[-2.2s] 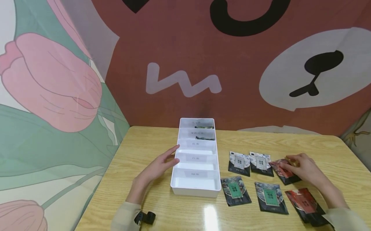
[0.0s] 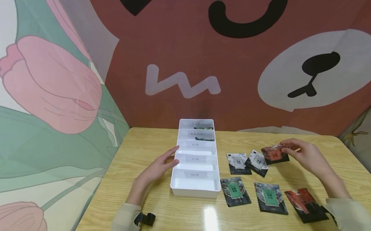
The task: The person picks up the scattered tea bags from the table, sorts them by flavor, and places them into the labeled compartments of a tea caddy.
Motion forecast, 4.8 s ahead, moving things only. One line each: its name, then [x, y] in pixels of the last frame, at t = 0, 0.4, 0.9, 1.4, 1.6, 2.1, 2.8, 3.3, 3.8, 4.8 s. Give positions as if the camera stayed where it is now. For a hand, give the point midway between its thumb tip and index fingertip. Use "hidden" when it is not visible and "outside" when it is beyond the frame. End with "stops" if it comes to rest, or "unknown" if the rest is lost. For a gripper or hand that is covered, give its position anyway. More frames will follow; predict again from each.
red and black tea bag: [275, 154] [267, 148] [248, 142] [234, 140] [229, 140] [220, 137] [203, 143] [198, 150] [199, 152] [202, 153]
right hand: [284, 147] [277, 144] [258, 141] [244, 138] [240, 138] [230, 137] [213, 142] [208, 148] [208, 152] [215, 153]

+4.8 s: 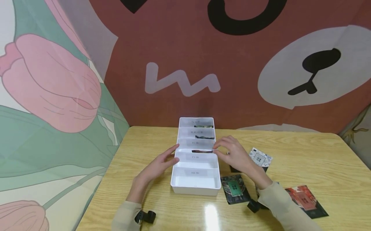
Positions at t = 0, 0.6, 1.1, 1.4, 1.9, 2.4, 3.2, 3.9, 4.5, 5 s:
red and black tea bag: [305, 201] [305, 201] [305, 201] [305, 201] [305, 201] [305, 201] [305, 201] [306, 201] [305, 193] [292, 176]
right hand: [215, 151] [237, 153] [255, 157] [264, 160] [279, 167] [293, 178] [308, 192] [313, 192] [312, 181] [302, 164]

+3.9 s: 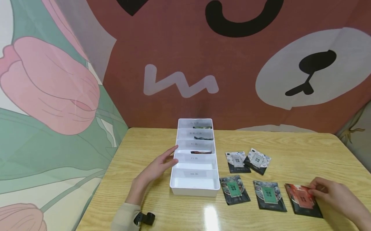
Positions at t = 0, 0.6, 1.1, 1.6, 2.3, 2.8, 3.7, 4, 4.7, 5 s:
red and black tea bag: [303, 200] [300, 191] [288, 174] [257, 154] [229, 139] [211, 136] [200, 148] [200, 150] [202, 150] [203, 151]
right hand: [311, 192] [310, 180] [300, 164] [269, 147] [238, 134] [220, 132] [208, 145] [210, 148] stops

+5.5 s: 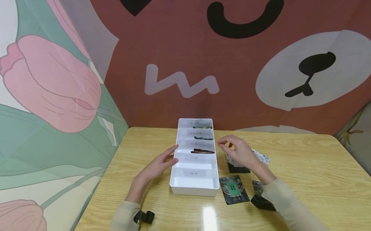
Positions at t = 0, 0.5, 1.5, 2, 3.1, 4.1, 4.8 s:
white and black tea bag: [237, 166] [237, 166] [237, 166] [237, 166] [239, 160] [231, 150] [209, 154]
right hand: [219, 145] [230, 147] [248, 155] [244, 154] [248, 154] [242, 146] [218, 150]

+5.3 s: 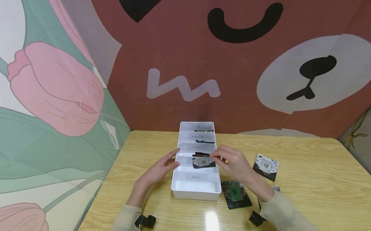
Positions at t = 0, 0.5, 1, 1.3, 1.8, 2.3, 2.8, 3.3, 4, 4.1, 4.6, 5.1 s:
white and black tea bag: [203, 162] [203, 169] [205, 171] stops
white and black tea bag: [265, 167] [265, 167] [265, 167] [265, 167] [265, 167] [265, 167] [265, 167] [265, 167] [265, 165] [266, 164] [263, 158] [256, 152]
right hand: [212, 159] [210, 167] [212, 171] [217, 169] [229, 165] [245, 158] [261, 154] [270, 157] [275, 166] [276, 167] [275, 158] [270, 150]

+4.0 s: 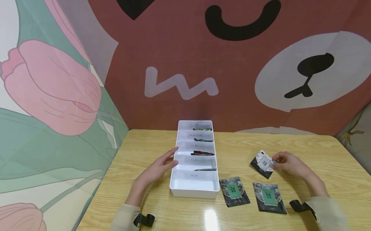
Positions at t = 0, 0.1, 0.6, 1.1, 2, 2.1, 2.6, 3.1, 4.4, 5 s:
white and black tea bag: [263, 164] [264, 162] [261, 156] [254, 150] [232, 152] [226, 152] [206, 159] [203, 166] stops
right hand: [273, 164] [274, 165] [274, 156] [268, 148] [246, 151] [240, 151] [217, 156] [210, 164] [225, 163] [215, 158]

